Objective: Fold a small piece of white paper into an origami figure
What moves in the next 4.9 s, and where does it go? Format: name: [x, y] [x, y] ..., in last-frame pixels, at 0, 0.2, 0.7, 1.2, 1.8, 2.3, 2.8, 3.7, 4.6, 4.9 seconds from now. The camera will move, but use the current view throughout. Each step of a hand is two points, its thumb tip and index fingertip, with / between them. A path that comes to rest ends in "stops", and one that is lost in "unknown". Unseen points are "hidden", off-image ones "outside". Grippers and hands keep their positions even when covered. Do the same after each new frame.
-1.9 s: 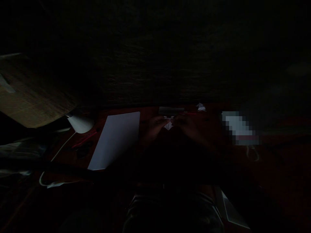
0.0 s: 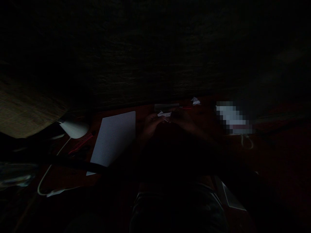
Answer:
small white origami paper figure: [165, 116] [165, 117] [166, 116] [166, 116] [167, 116] [167, 117] [167, 117] [169, 114] [171, 121] [171, 121]
left hand: [165, 116]/[161, 121] [166, 117]/[162, 121] [167, 116]/[163, 120] [165, 115]/[162, 120] [163, 113]/[162, 118] [166, 116]/[162, 115] [166, 116]/[161, 118] [158, 108]/[160, 113] [154, 111]/[154, 115] [154, 112]/[154, 115]
right hand: [164, 119]/[168, 117] [164, 118]/[168, 120] [165, 118]/[168, 119] [163, 117]/[166, 119] [165, 117]/[167, 118] [163, 119]/[166, 120] [164, 118]/[170, 121] [169, 113]/[171, 115] [179, 113]/[178, 113] [175, 119]/[168, 121]

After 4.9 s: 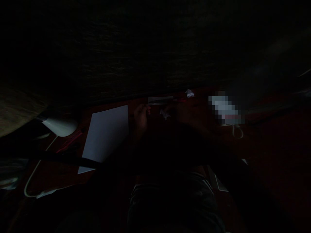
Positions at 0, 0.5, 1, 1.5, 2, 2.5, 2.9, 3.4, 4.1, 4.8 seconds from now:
small white origami paper figure: [165, 115] [164, 116] [164, 120] [164, 120] [158, 109] [159, 108] [159, 110] [160, 109] [165, 118] [165, 119]
left hand: [147, 105]/[148, 109] [148, 106]/[149, 109] [154, 108]/[155, 110] [160, 114]/[157, 117] [152, 104]/[150, 108] [152, 106]/[153, 106] [157, 110]/[154, 109] [160, 113]/[154, 112] [162, 119]/[167, 117] [164, 119]/[165, 120]
right hand: [170, 113]/[163, 114] [168, 113]/[163, 113] [173, 109]/[164, 110] [172, 110]/[165, 110] [161, 107]/[162, 107] [162, 111]/[162, 109] [162, 112]/[162, 111] [162, 108]/[161, 109] [167, 112]/[161, 112] [169, 113]/[164, 114]

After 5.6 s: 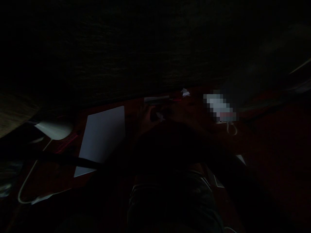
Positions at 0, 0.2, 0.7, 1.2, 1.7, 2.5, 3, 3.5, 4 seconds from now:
left hand: [159, 119]/[156, 109] [159, 119]/[158, 114] [160, 120]/[160, 117] [160, 119]/[159, 118] [156, 115]/[159, 111] [158, 117]/[157, 117] stops

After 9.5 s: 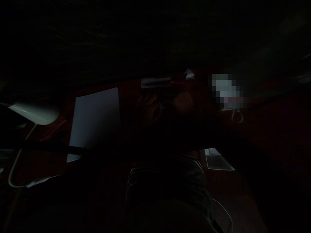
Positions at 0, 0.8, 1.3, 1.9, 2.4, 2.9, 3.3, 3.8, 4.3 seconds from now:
left hand: [160, 110]/[160, 107] [158, 108]/[159, 105] [156, 108]/[158, 104] [154, 106]/[157, 101] [155, 109]/[156, 109] [154, 109]/[155, 108] [150, 105]/[154, 102] stops

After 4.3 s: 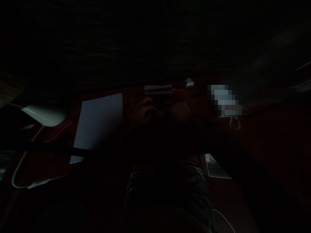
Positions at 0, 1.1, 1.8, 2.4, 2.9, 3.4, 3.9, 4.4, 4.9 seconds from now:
left hand: [151, 111]/[156, 110] [154, 113]/[159, 111] [159, 113]/[159, 114] [157, 116]/[162, 111] [157, 110]/[160, 111] [158, 108]/[158, 107] [159, 105]/[156, 107] [159, 103]/[152, 110] [163, 109]/[156, 114]
right hand: [165, 113]/[157, 111] [168, 114]/[160, 105] [165, 112]/[160, 110] [166, 113]/[160, 108] [164, 109]/[159, 106] [162, 108]/[159, 108] [158, 107]/[159, 108] [159, 109]/[159, 107] [162, 110]/[161, 111]

